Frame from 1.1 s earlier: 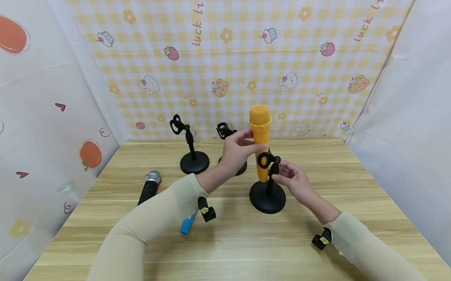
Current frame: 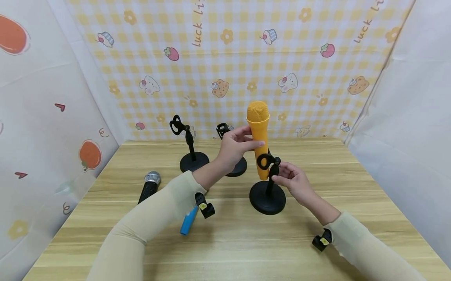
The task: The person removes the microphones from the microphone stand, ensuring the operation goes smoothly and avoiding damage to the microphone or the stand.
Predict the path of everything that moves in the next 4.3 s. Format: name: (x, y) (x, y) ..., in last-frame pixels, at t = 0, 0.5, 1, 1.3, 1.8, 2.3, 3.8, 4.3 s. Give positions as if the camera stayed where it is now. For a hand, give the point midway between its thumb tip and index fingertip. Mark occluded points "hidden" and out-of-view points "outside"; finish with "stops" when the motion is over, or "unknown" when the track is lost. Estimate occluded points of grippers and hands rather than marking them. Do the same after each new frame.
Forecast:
orange microphone: (261, 139) (260, 135) (259, 133) (258, 130) (253, 122) (248, 119) (225, 113) (224, 123)
left hand: (260, 135) (259, 131) (257, 127) (256, 125) (249, 115) (243, 111) (219, 106) (218, 113)

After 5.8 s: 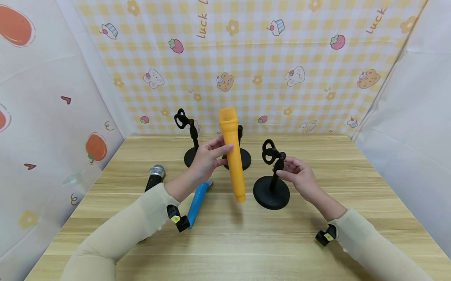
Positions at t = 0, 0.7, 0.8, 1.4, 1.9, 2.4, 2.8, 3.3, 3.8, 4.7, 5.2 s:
orange microphone: (233, 155) (235, 169) (235, 172) (236, 184) (238, 192) (240, 196) (241, 199) (241, 201) (239, 204) stops
black microphone stand: (274, 179) (279, 171) (280, 169) (285, 157) (287, 149) (288, 143) (288, 138) stops
left hand: (229, 141) (231, 155) (231, 157) (234, 168) (238, 175) (239, 179) (240, 181) (239, 183) (240, 187) stops
right hand: (276, 169) (281, 160) (282, 158) (289, 146) (291, 137) (291, 131) (291, 125) (289, 124) (288, 122) (291, 122) (291, 123)

